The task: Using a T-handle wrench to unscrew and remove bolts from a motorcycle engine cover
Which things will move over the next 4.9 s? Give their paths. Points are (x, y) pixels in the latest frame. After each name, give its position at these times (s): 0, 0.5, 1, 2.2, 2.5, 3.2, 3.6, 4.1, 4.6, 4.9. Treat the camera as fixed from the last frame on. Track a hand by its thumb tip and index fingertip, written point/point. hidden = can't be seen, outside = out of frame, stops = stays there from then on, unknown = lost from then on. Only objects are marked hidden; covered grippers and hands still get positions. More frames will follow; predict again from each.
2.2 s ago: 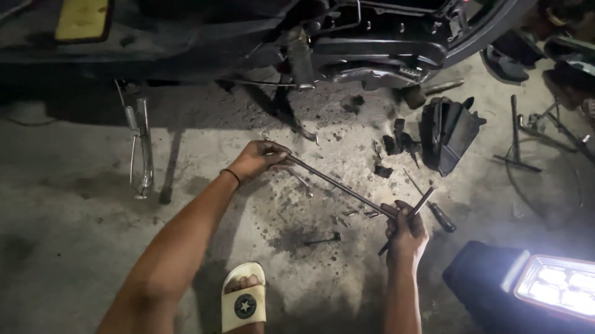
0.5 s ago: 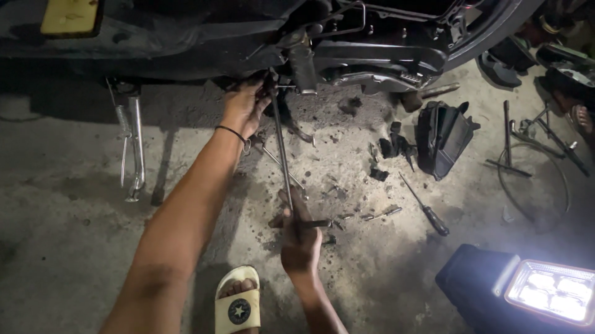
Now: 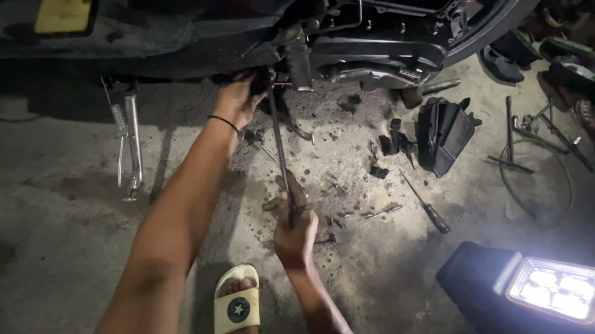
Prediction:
long dark T-handle wrench: (281, 156) (278, 159) (260, 158) (265, 160) (279, 158) (340, 195) (334, 194) stops
left hand: (259, 76)/(256, 70) (271, 130)/(280, 119) (261, 133)/(262, 125) (267, 138)/(270, 128) (286, 123)/(281, 124) (293, 97)/(272, 96) (279, 81)/(261, 78) (275, 71)/(261, 86) (272, 75)/(257, 82) (280, 70)/(264, 76)
right hand: (290, 198)/(287, 176) (293, 193)/(269, 185) (219, 267)/(215, 236) (243, 228)/(298, 208) (285, 202)/(269, 208) (354, 219)/(346, 220) (348, 225)/(338, 224) (350, 227)/(345, 229) stops

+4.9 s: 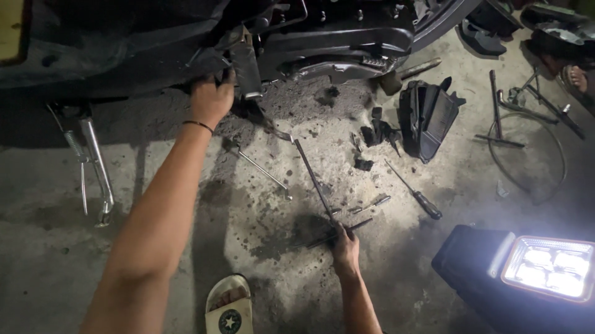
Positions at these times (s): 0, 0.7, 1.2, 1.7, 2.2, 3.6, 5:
left hand: (238, 68)/(225, 76) (233, 65)/(227, 70) (231, 82)/(229, 73) (229, 74)/(224, 73) (230, 73)/(222, 76) (258, 40)/(268, 54) (268, 38)/(274, 62)

